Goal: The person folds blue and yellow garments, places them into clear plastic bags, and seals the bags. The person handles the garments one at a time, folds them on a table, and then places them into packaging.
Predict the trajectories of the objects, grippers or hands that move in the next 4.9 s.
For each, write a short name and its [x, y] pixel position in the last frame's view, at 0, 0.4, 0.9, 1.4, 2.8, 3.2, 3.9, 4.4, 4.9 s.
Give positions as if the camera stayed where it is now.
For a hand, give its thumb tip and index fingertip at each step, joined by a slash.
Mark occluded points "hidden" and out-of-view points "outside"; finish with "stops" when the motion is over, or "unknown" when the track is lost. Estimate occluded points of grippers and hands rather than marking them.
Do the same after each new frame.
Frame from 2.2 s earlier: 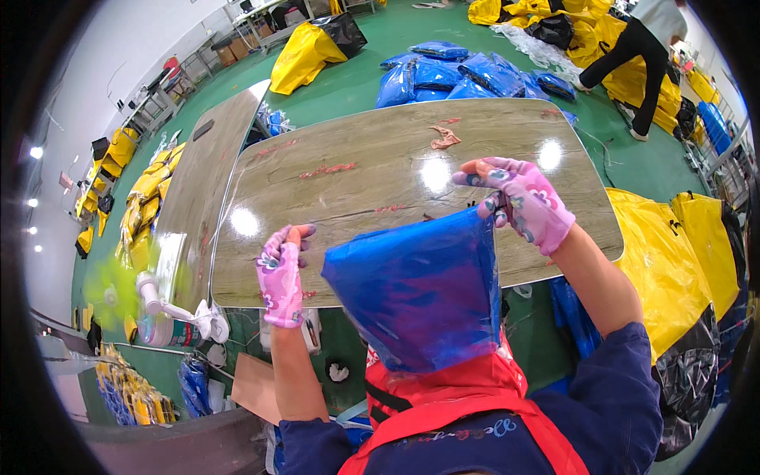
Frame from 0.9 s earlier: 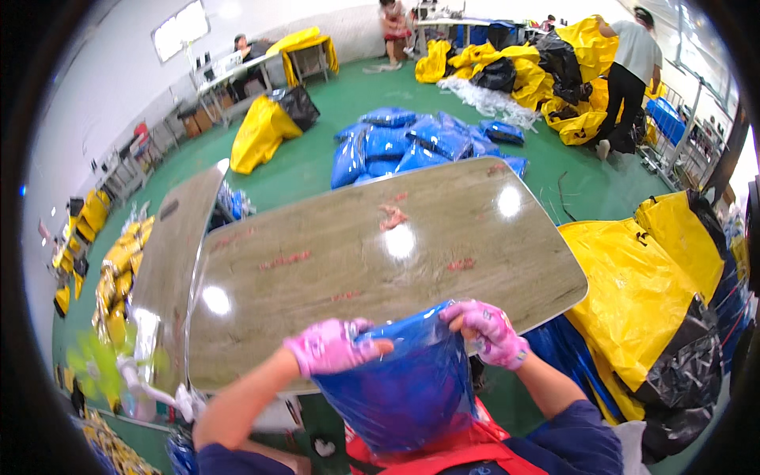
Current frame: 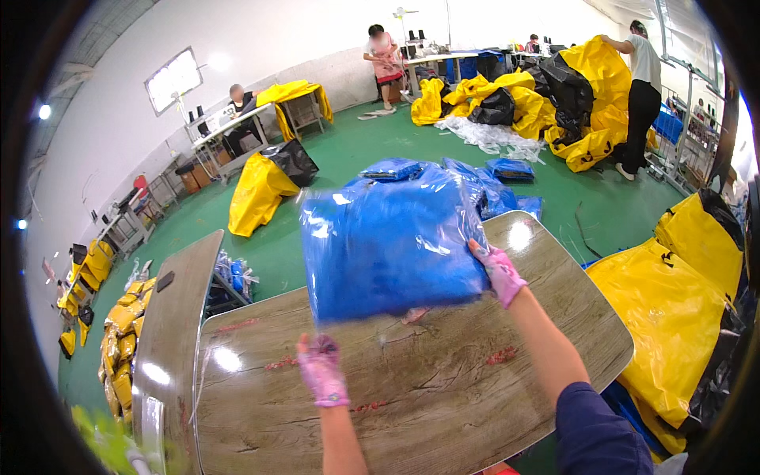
blue garment packed in clear plastic: [389, 249] [414, 222] stops
left hand: [298, 344]/[307, 335] [396, 342]/[397, 336] [398, 344]/[402, 338] [399, 343]/[402, 338] [398, 343]/[402, 339] [397, 345]/[401, 342] [430, 403]/[425, 383] outside outside/[278, 474]
right hand: [471, 245]/[465, 251] [433, 233]/[465, 214] [409, 234]/[441, 204] [402, 240]/[430, 206] [354, 148]/[413, 95] [368, 357]/[349, 336] [447, 464]/[440, 439] outside/[435, 458] [410, 423]/[408, 393]

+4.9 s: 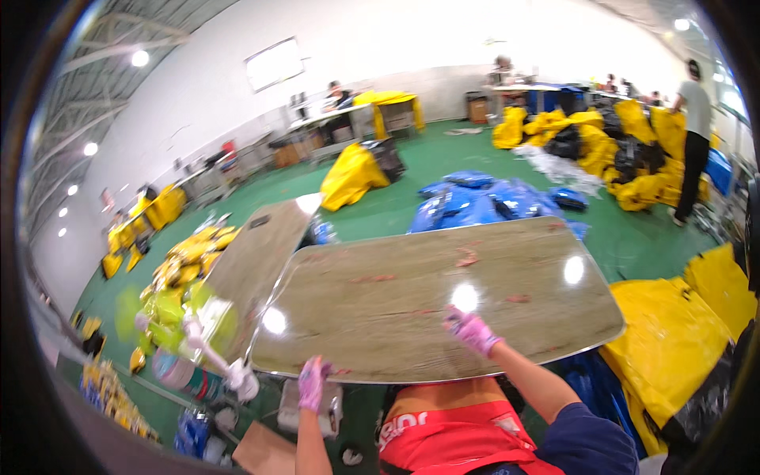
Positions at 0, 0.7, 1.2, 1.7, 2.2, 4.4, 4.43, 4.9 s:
left hand: [315, 363]/[321, 362] [333, 328]/[326, 318] [386, 376]/[382, 368] [382, 411]/[368, 391] [354, 416]/[343, 404] [335, 386]/[332, 386] [335, 387]/[332, 386] [316, 408]/[318, 408]
right hand: [440, 327]/[444, 308] [429, 303]/[428, 294] [439, 368]/[442, 348] [511, 252]/[519, 229] [414, 367]/[406, 335] [329, 391]/[311, 363] stops

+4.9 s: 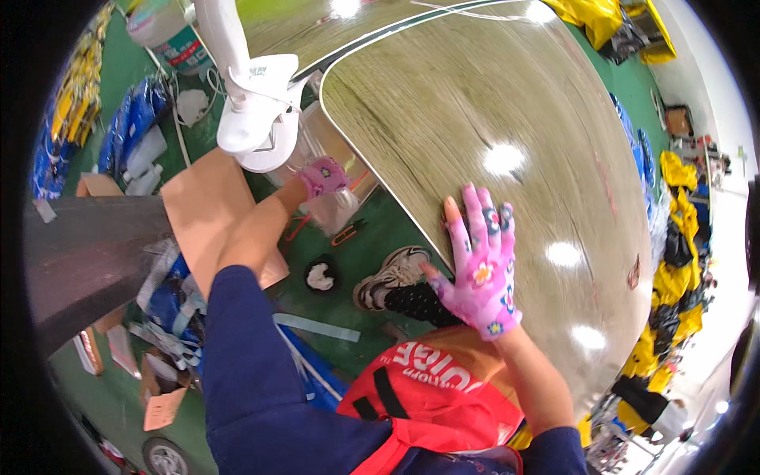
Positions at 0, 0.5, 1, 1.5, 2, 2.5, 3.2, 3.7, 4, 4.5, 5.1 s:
stack of clear plastic bags: [327, 160] [456, 318] [542, 383] [538, 381] [531, 377] [502, 342] [561, 227] [558, 221] stops
single clear plastic bag: hidden hidden hidden hidden hidden hidden hidden [558, 243] [572, 231] [481, 126] [494, 144]
left hand: [337, 181]/[339, 181] [399, 300]/[427, 286] [556, 344]/[571, 311] [535, 399]/[524, 384] [521, 381]/[519, 377] [470, 283]/[453, 280] [562, 263]/[580, 225] [565, 285]/[565, 260] [589, 259]/[570, 256] [472, 87]/[460, 78] [484, 117]/[469, 65]
right hand: [430, 267]/[452, 202] [555, 297]/[486, 298] [547, 401]/[550, 384] [531, 428]/[538, 400] [540, 405]/[564, 375] [546, 380]/[540, 377] [599, 267]/[582, 266] [588, 291]/[585, 283] [577, 288]/[582, 273] [537, 289]/[554, 268] [540, 290]/[554, 272]

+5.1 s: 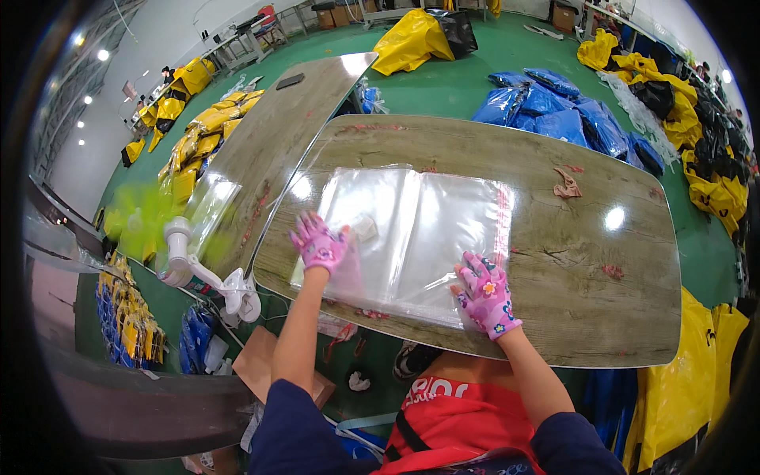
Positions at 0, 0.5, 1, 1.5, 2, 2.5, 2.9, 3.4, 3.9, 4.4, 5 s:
single clear plastic bag: [362, 235] [362, 235] [367, 230] [374, 216] [450, 234] [454, 252] stops
small pink rag: [566, 183] [566, 183] [566, 183] [566, 183] [566, 183] [566, 183] [566, 183] [582, 218] [578, 382] [578, 394] [439, 399]
left hand: [338, 228]/[308, 212] [337, 238]/[331, 230] [307, 255]/[303, 240] [323, 261]/[319, 257] [419, 262]/[415, 231] [416, 281]/[409, 246] [409, 322]/[403, 277] [422, 320]/[407, 279] [574, 374]/[583, 355] [569, 385]/[576, 377] [430, 395]/[430, 386]
right hand: [454, 289]/[460, 268] [427, 281]/[432, 268] [341, 266]/[349, 260] [395, 239]/[395, 231] [471, 278]/[463, 275] [501, 255]/[524, 237] [401, 196]/[419, 168] [583, 227]/[579, 213] [586, 376]/[574, 363] [583, 379]/[576, 381] [473, 390]/[466, 383]

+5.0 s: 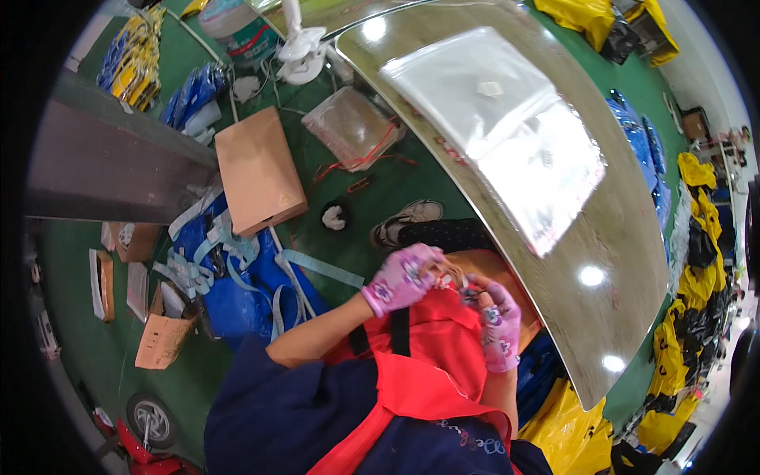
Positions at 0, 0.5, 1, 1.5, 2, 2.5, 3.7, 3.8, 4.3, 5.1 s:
small pink rag: [451, 279] [339, 217] [339, 216] [345, 216] [343, 212] hidden [558, 258] [631, 239] [627, 190] [627, 190]
left hand: [431, 271]/[439, 261] [342, 223]/[338, 213] [346, 224]/[345, 222] [341, 222]/[343, 215] [340, 215]/[339, 212] [343, 210]/[340, 210] [432, 279]/[439, 254] [405, 258]/[407, 242] [422, 245]/[427, 242] [528, 309]/[535, 305]
right hand: [488, 292]/[481, 281] [552, 272]/[544, 267] [546, 262]/[540, 262] [544, 262]/[538, 262] [545, 258]/[539, 259] [531, 259]/[521, 263] [579, 263]/[569, 252] [640, 242]/[639, 230] [599, 242]/[610, 235] [589, 450]/[588, 448]

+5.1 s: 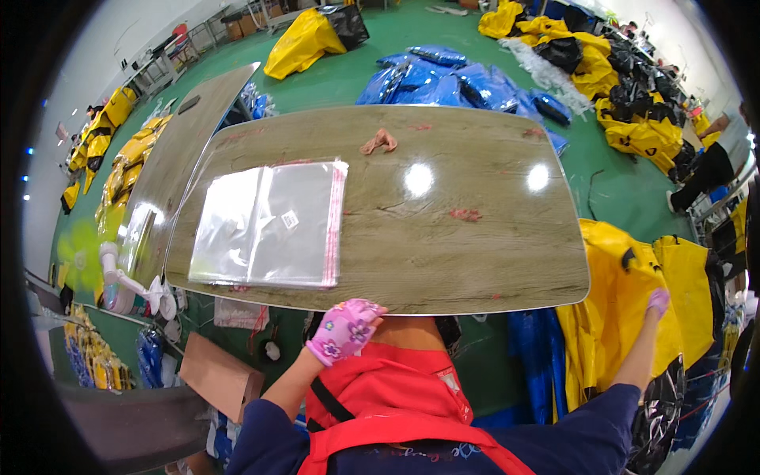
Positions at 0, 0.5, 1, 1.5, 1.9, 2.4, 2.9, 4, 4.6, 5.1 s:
single clear plastic bag: [297, 222] [297, 222] [305, 217] [251, 207] [231, 232] [209, 256] [226, 224] hidden hidden hidden
yellow and black garment: [620, 303] [695, 182] [521, 185] [450, 195] [449, 219] [434, 206] [434, 206] [463, 278] [408, 246] [385, 253]
left hand: [378, 321]/[384, 313] [376, 246]/[375, 240] [282, 228]/[289, 217] [232, 235]/[246, 224] [200, 248]/[216, 235] [159, 199]/[163, 199] [257, 243]/[253, 221] [311, 149]/[332, 157] [143, 165]/[140, 149] [171, 228]/[169, 218]
right hand: [658, 289]/[657, 289] [724, 305]/[738, 286] [551, 274]/[560, 254] [506, 294]/[507, 274] [412, 340]/[426, 301] [214, 204]/[214, 196] [322, 202]/[328, 205] [349, 440]/[338, 423] [543, 271]/[555, 257] [599, 234]/[599, 231]

